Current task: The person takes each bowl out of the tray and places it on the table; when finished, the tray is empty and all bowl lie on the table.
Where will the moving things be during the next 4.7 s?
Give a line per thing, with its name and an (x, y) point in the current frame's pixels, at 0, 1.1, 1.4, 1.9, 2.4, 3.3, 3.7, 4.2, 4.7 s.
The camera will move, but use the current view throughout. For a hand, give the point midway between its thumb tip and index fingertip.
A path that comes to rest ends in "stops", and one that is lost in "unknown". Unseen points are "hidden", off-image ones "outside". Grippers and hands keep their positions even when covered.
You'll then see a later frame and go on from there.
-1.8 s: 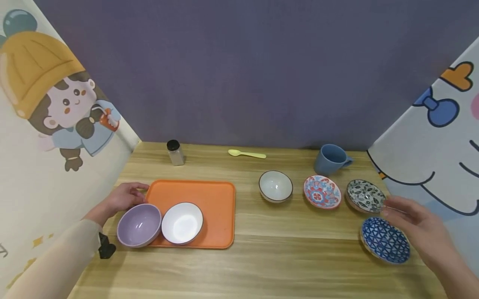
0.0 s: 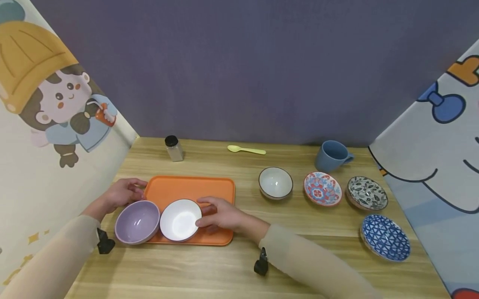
large white bowl with dark rim: (180, 220) (182, 222) (183, 222) (190, 215) (217, 209) (285, 212) (309, 223) (321, 231) (325, 233)
right hand: (197, 214) (197, 215) (199, 215) (207, 207) (234, 202) (305, 206) (330, 221) (344, 232) (348, 234)

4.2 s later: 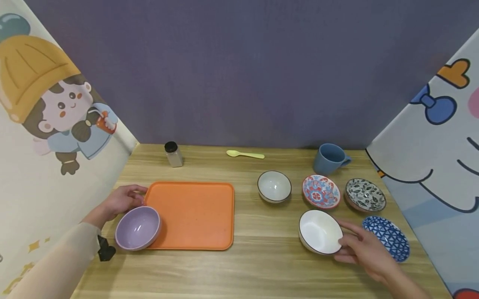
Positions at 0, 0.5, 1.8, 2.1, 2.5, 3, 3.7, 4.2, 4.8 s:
right hand: (344, 234) (348, 235) (348, 209) (300, 191) (239, 184) (195, 198) (164, 218) (153, 222) (150, 223)

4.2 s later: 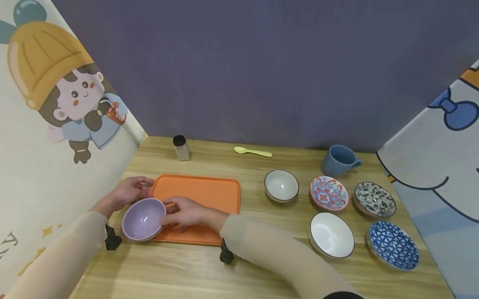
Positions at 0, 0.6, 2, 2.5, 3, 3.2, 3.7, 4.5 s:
purple bowl: (144, 220) (144, 221) (163, 209) (180, 204) (209, 203) (222, 207) (250, 218) (269, 228)
right hand: (159, 215) (156, 215) (178, 203) (197, 198) (228, 197) (241, 203) (268, 217) (288, 231)

